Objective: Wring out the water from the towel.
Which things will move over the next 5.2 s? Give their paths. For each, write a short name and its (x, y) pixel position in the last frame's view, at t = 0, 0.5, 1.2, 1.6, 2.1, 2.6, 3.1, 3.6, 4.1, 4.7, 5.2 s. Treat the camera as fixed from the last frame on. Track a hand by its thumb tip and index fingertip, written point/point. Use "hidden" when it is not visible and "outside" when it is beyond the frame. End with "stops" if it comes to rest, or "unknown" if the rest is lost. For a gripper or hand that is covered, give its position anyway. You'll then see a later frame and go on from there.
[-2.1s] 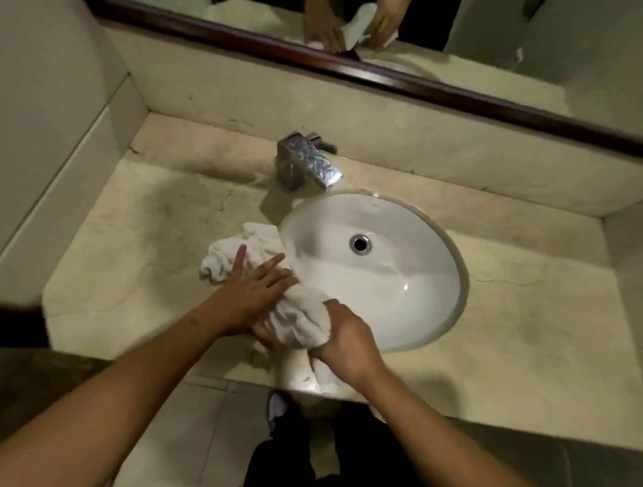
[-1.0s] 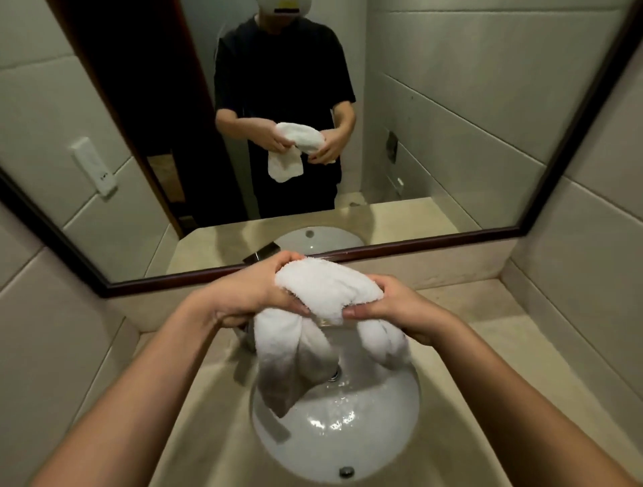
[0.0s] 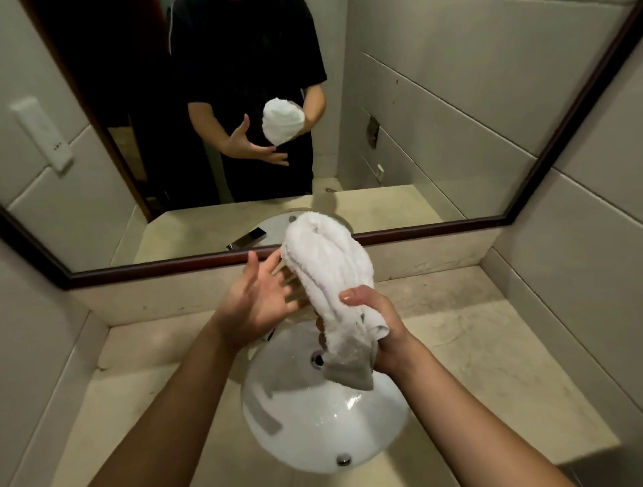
white towel with red logo: (337, 291) (321, 316) (298, 323) (308, 319) (305, 310) (306, 328) (302, 318) (300, 320) (300, 337) (300, 328) (303, 351)
left hand: (273, 246)/(296, 249) (253, 265)/(316, 233) (297, 275)/(287, 277) (292, 270)/(299, 270) (296, 268)/(304, 255) (303, 291)/(296, 286) (294, 262)/(327, 253) (310, 273)/(304, 273) (302, 293)/(303, 306) (303, 277)/(299, 269) (303, 310)/(299, 312)
right hand: (335, 309)/(314, 308) (323, 319)/(337, 335) (285, 353)/(300, 329) (296, 342)/(299, 334) (309, 335)/(294, 333) (296, 356)/(313, 340) (309, 330)/(290, 362) (299, 365)/(297, 339) (288, 369)/(302, 352) (294, 368)/(287, 350) (289, 386)/(301, 360)

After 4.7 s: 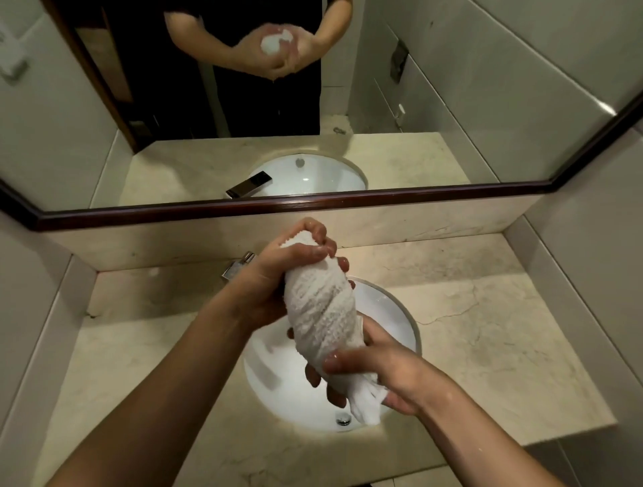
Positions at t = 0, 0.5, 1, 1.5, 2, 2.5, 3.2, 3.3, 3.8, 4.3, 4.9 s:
white towel with red logo: (325, 319) (315, 326) (322, 339) (331, 339) (320, 316) (321, 334) (308, 348) (310, 346) (313, 339) (312, 348) (289, 353)
left hand: (333, 257)/(326, 243) (319, 282)/(313, 282) (312, 286)/(325, 267) (275, 282)/(359, 213) (310, 257)/(323, 233) (311, 293)/(327, 289) (291, 320)/(334, 277) (307, 305)/(332, 272) (303, 305)/(324, 295) (301, 317)/(316, 311) (311, 301)/(362, 269)
right hand: (317, 371)/(303, 337) (299, 363)/(312, 334) (308, 393)/(311, 372) (336, 382)/(283, 374) (318, 365)/(314, 351) (307, 357)/(316, 346) (321, 393)/(298, 371) (321, 404)/(296, 366) (301, 364)/(312, 336) (301, 371)/(320, 340) (283, 412)/(269, 388)

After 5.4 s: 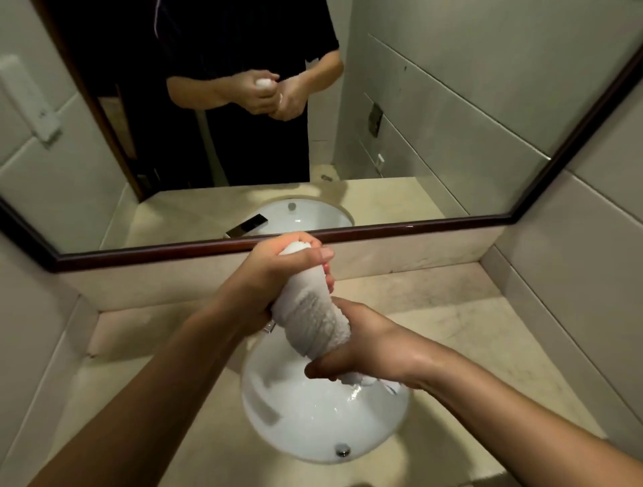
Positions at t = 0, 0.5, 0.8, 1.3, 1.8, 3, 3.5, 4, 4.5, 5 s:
white towel with red logo: (314, 319) (321, 336) (321, 349) (337, 360) (374, 344) (330, 376) (318, 386) (326, 352) (328, 336) (317, 339)
left hand: (330, 258)/(323, 258) (327, 287)/(333, 265) (314, 309)/(327, 305) (345, 312)/(347, 313) (373, 269)/(396, 255) (326, 331)/(339, 332) (309, 350)/(316, 338) (324, 306)/(309, 300) (279, 275)/(305, 288) (271, 291)/(266, 291)
right hand: (309, 369)/(308, 326) (315, 375)/(326, 342) (311, 376)/(327, 347) (327, 391)/(341, 368) (363, 401)/(327, 382) (315, 409)/(330, 394) (305, 418)/(323, 391) (319, 389)/(341, 364) (364, 343)/(345, 353) (376, 321)/(369, 352)

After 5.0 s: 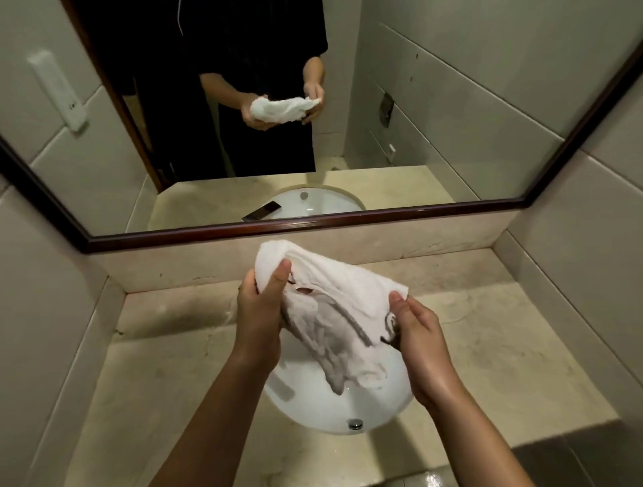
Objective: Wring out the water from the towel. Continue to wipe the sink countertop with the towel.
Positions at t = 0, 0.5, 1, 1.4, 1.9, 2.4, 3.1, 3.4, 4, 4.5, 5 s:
white towel with red logo: (332, 306) (327, 294) (313, 283) (296, 292) (281, 275) (199, 327) (191, 382) (186, 378) (148, 355) (135, 353) (115, 421)
left hand: (289, 261)/(284, 264) (288, 284)/(295, 298) (296, 262)/(291, 242) (256, 236)/(288, 233) (244, 241)/(231, 228) (136, 274)/(144, 281) (199, 434)/(197, 411) (204, 414)/(180, 397) (164, 369)/(133, 374) (146, 361)/(111, 363) (130, 453)/(90, 454)
right hand: (388, 289)/(381, 319) (423, 211)/(432, 231) (302, 205)/(288, 227) (311, 234)/(310, 232) (295, 219)/(296, 211) (226, 270)/(230, 272) (201, 370)/(202, 357) (192, 360)/(196, 328) (142, 334)/(144, 312) (122, 328)/(130, 307) (100, 404)/(110, 374)

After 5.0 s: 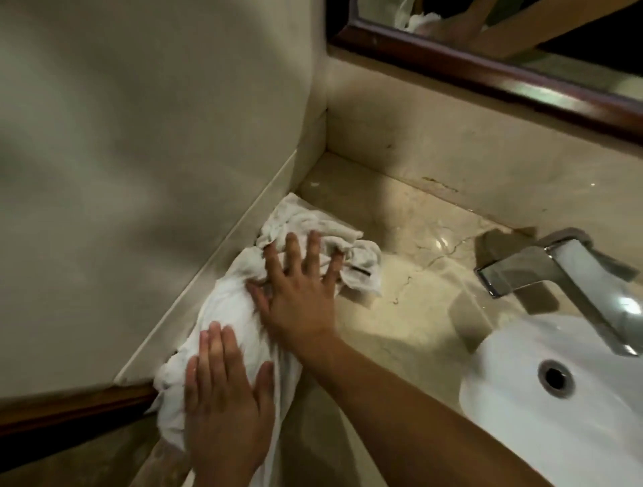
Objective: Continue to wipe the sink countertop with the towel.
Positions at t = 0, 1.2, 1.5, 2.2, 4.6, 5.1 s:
white towel with red logo: (259, 311) (377, 262) (380, 258) (383, 239) (420, 242) (390, 249)
left hand: (259, 365)/(222, 332) (402, 286)/(361, 244) (403, 282)/(368, 239) (439, 248)/(428, 212) (478, 248)/(478, 221) (437, 269)/(431, 234)
right hand: (253, 281)/(274, 246) (397, 224)/(425, 209) (410, 204)/(452, 208) (488, 204)/(504, 242) (553, 273)/(535, 258) outside

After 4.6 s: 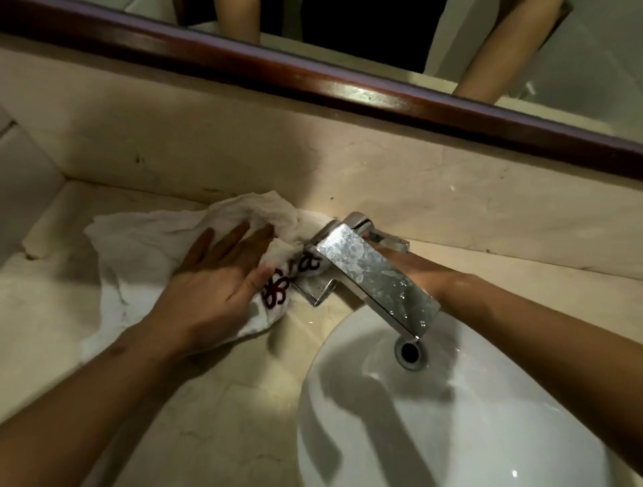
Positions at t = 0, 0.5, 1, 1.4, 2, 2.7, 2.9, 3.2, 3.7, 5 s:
white towel with red logo: (201, 271) (170, 289) (124, 319) (123, 335) (86, 407) (140, 421) (155, 406) (207, 366) (221, 371) (204, 375)
left hand: (260, 260)/(273, 224) (233, 297)/(230, 253) (199, 328)/(189, 275) (161, 369)/(158, 305) (134, 467)/(146, 386) (214, 473)/(218, 399) (231, 457)/(233, 388) (294, 394)/(294, 331) (303, 398)/(280, 331) (293, 406)/(270, 332)
right hand: (343, 264)/(345, 246) (495, 251)/(482, 208) (173, 241)/(231, 201) (176, 265)/(236, 213) (166, 345)/(223, 278) (267, 349)/(320, 313) (280, 338)/(330, 307) (328, 303)/(344, 274) (339, 302)/(339, 302) (318, 322)/(344, 286)

